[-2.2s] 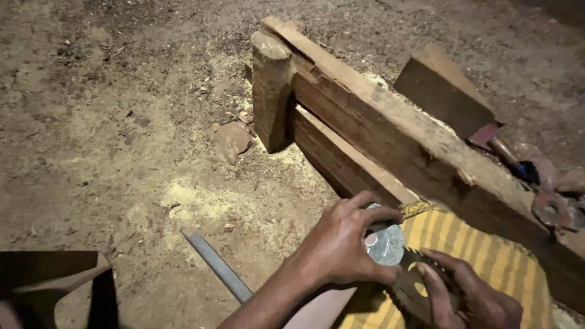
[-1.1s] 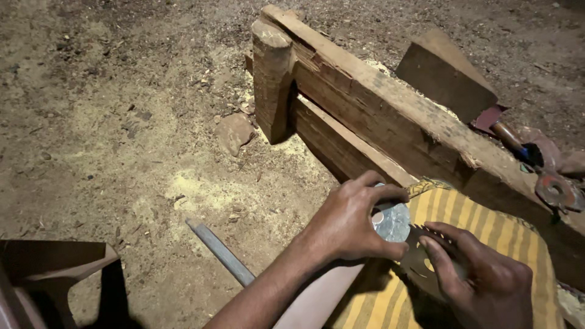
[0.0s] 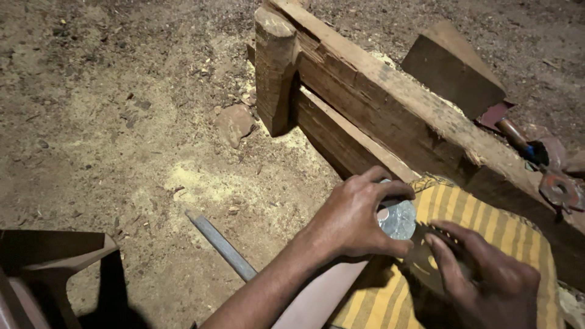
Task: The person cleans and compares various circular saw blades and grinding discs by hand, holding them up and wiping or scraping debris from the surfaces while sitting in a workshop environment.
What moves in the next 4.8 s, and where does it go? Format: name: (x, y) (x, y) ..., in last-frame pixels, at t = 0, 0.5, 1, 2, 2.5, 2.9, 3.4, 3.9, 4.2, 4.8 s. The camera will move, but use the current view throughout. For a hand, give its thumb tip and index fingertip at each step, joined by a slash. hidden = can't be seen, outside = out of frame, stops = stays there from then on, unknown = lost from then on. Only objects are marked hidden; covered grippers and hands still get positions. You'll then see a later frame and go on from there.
right hand: (434, 246)/(441, 224) (435, 245)/(443, 224) (437, 245)/(444, 225) (435, 242)/(442, 223) (449, 245)/(455, 225) (444, 245)/(450, 224) (440, 246)/(451, 227) (441, 245)/(449, 227) (439, 243)/(449, 226) (444, 241)/(451, 223)

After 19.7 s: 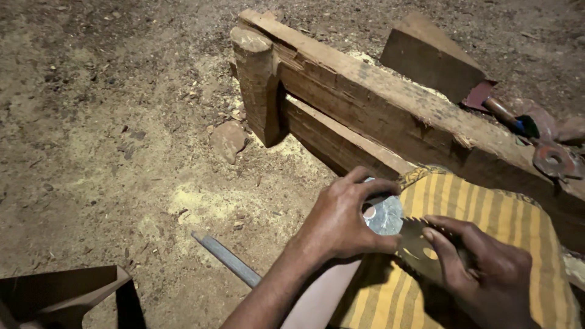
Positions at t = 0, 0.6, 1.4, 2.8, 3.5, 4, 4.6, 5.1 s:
small steel circular saw blade: (431, 253) (432, 248) (432, 249) (455, 264) (493, 267) (500, 251) (493, 277) (500, 265)
silver grinding disc: (378, 214) (379, 213) (380, 214) (378, 212) (362, 204) stops
left hand: (395, 247)/(391, 191) (393, 248)/(391, 191) (394, 249)/(392, 191) (410, 242)/(386, 186) (503, 243)/(492, 229) (511, 268)/(491, 248) (489, 250)/(482, 241) (485, 252)/(490, 241)
right hand: (434, 235)/(435, 220) (435, 236)/(434, 220) (435, 235)/(436, 221) (471, 233)/(472, 224) (524, 236)/(515, 230) (518, 225)/(501, 218) (515, 240)/(500, 229) (530, 249)/(528, 237)

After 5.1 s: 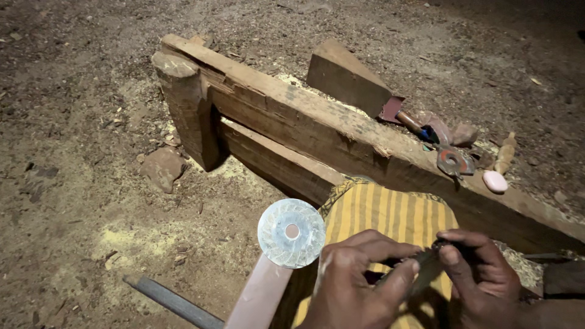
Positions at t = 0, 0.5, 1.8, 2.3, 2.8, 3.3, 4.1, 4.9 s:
small steel circular saw blade: (424, 272) (460, 285) hidden hidden hidden hidden hidden hidden
black circular saw blade with yellow center: hidden outside (431, 272) (428, 272) (431, 282) (433, 282) (444, 291) (439, 288)
left hand: (408, 267)/(412, 254) (459, 287)/(464, 266) (433, 266)/(421, 226) (396, 226)/(400, 223) (397, 236)/(397, 228) (399, 235)/(400, 233) (406, 239)/(401, 242) (404, 243)/(404, 239)
right hand: (447, 252)/(445, 240) (475, 264)/(465, 252) (421, 225)/(391, 225) (425, 228)/(394, 229) (416, 249)/(399, 253) (427, 249)/(404, 248) (405, 264)/(376, 257) (432, 246)/(396, 233)

